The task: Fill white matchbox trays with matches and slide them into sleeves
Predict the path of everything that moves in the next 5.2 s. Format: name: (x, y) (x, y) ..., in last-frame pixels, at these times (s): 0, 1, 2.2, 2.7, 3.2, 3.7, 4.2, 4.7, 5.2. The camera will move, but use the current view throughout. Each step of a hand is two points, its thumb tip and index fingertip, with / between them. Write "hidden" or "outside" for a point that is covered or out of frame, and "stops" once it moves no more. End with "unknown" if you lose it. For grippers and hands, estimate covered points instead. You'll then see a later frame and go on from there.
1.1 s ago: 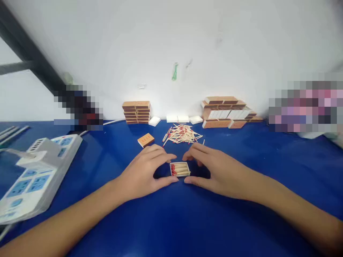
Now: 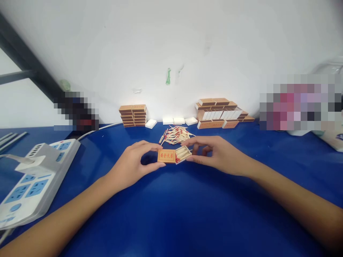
white matchbox tray: (183, 153) (177, 138) (182, 143) hidden hidden hidden hidden hidden hidden
orange matchbox sleeve: (167, 156) (165, 143) (170, 147) (168, 146) (133, 99) (123, 103) stops
orange matchbox sleeve: (243, 114) (243, 114) (243, 114) (243, 114) (243, 114) (243, 114) (243, 114) (244, 108) (161, 155)
left hand: (163, 163)/(163, 150) (163, 152)/(159, 141) (165, 158)/(163, 144) (166, 157)/(163, 144) (130, 102)/(127, 98) (121, 104)/(117, 97) (165, 171)/(165, 168) (168, 173)/(167, 169) (167, 167)/(160, 140)
right hand: (188, 158)/(181, 148) (188, 147)/(185, 125) (185, 152)/(181, 128) (175, 173)/(174, 135) (188, 151)/(179, 140) (192, 145)/(184, 144) (250, 105)/(247, 107) (245, 102)/(254, 111) (170, 145)/(171, 151)

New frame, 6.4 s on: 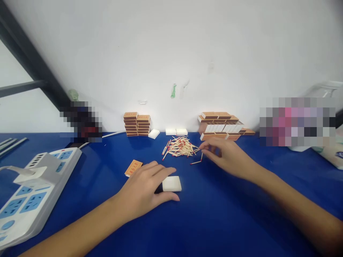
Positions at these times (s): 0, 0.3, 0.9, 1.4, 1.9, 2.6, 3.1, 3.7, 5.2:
white matchbox tray: (171, 184) (171, 184) (174, 182) (174, 182) (180, 179) (177, 191) (176, 179) stops
red-tipped matchstick: (202, 156) (200, 155) (188, 167) (174, 180) hidden hidden hidden hidden hidden
red-tipped matchstick: (196, 163) (196, 163) (192, 163) (174, 182) (181, 179) hidden hidden hidden hidden
red-tipped matchstick: hidden hidden hidden hidden hidden (197, 151) (197, 152) (175, 182) hidden
left hand: (179, 199)/(175, 172) (167, 190)/(166, 179) (171, 192)/(166, 175) (173, 192)/(164, 179) (175, 191)/(176, 166) (174, 196)/(180, 187) (174, 187)/(177, 163) (175, 186)/(177, 162) (176, 188)/(177, 162)
right hand: (202, 151)/(200, 153) (205, 154)/(209, 158) (197, 160)/(199, 164) (181, 178)/(183, 183) (185, 182)/(186, 184) (199, 152)/(198, 149) (197, 151)/(201, 155) (181, 180)/(183, 184) (190, 158)/(193, 161)

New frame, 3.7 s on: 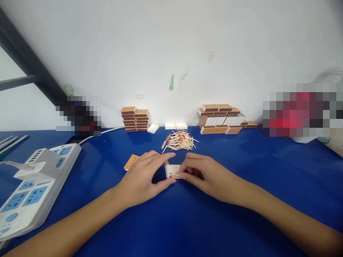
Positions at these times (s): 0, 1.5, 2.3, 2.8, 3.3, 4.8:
white matchbox tray: (174, 172) (176, 173) (177, 176) (179, 180) (174, 176) (175, 173)
small bunch of red-tipped matches: hidden (187, 150) (177, 174) (178, 179) hidden hidden
left hand: (175, 178)/(177, 155) (175, 181)/(177, 156) (176, 184)/(178, 156) (177, 189)/(180, 161) (173, 183)/(178, 158) (176, 181)/(177, 158)
right hand: (181, 173)/(183, 177) (190, 151)/(193, 154) (182, 174)/(183, 178) (183, 173)/(183, 176) (177, 163)/(178, 164) (180, 170)/(178, 174)

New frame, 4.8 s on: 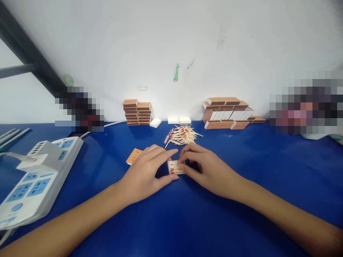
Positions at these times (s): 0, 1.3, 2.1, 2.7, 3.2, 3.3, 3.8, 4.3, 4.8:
white matchbox tray: (177, 168) (180, 172) (180, 170) (183, 176) (180, 171) (178, 167) (182, 174) (180, 171) (176, 162)
red-tipped matchstick: hidden (191, 143) (183, 156) hidden hidden hidden hidden hidden hidden
left hand: (178, 176)/(179, 152) (179, 182)/(177, 163) (178, 178)/(176, 166) (181, 184)/(181, 171) (179, 179)/(178, 167) (177, 175)/(175, 164) (180, 183)/(178, 170) (179, 179)/(177, 167) (175, 169)/(172, 159)
right hand: (182, 165)/(180, 169) (193, 143)/(196, 142) (190, 156)/(193, 160) (191, 146)/(188, 143) (192, 145)/(194, 147) (192, 150)/(193, 153) (186, 156)/(183, 157) (190, 148)/(188, 153) (182, 155)/(181, 158)

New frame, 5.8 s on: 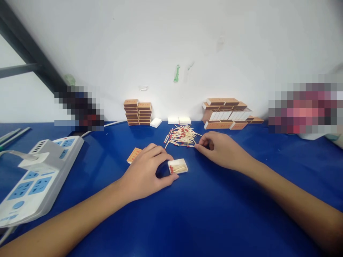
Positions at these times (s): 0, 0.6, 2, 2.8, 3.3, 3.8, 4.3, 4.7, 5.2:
red-tipped matchstick: (191, 146) (194, 147) (182, 158) (180, 166) hidden hidden hidden hidden hidden
right hand: (195, 145)/(202, 148) (199, 145)/(203, 148) (189, 157)/(192, 160) (185, 163)/(187, 167) (184, 149)/(186, 149) (183, 159)/(184, 165) (189, 148)/(193, 152) (179, 146)/(182, 149) (183, 144)/(187, 147)

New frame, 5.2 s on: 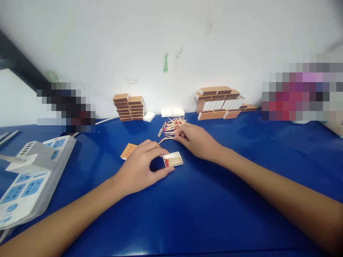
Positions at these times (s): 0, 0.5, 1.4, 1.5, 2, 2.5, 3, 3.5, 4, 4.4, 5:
white matchbox tray: (173, 160) (170, 158) (174, 164) (177, 167) (180, 182) (176, 168) (174, 166) (171, 161) (171, 160) (174, 168) (174, 169)
red-tipped matchstick: (170, 138) (174, 148) hidden hidden hidden hidden hidden hidden hidden hidden hidden
small bunch of red-tipped matches: hidden hidden hidden hidden (165, 149) (166, 141) (168, 144) (171, 145) (171, 157) hidden hidden
left hand: (173, 166)/(171, 157) (170, 165)/(167, 156) (174, 174)/(172, 161) (176, 175)/(174, 161) (179, 191)/(178, 175) (175, 178)/(173, 166) (174, 174)/(171, 163) (171, 168)/(168, 158) (171, 167)/(169, 157) (174, 177)/(174, 164) (174, 179)/(172, 165)
right hand: (176, 136)/(180, 140) (181, 145)/(185, 148) (183, 140)/(188, 142) (183, 141)/(191, 141) (172, 148)/(173, 150) (171, 141)/(173, 144) (174, 142)/(175, 144) (178, 142)/(181, 146) (176, 154)/(175, 156) (167, 133)/(163, 133) (165, 145)/(167, 148)

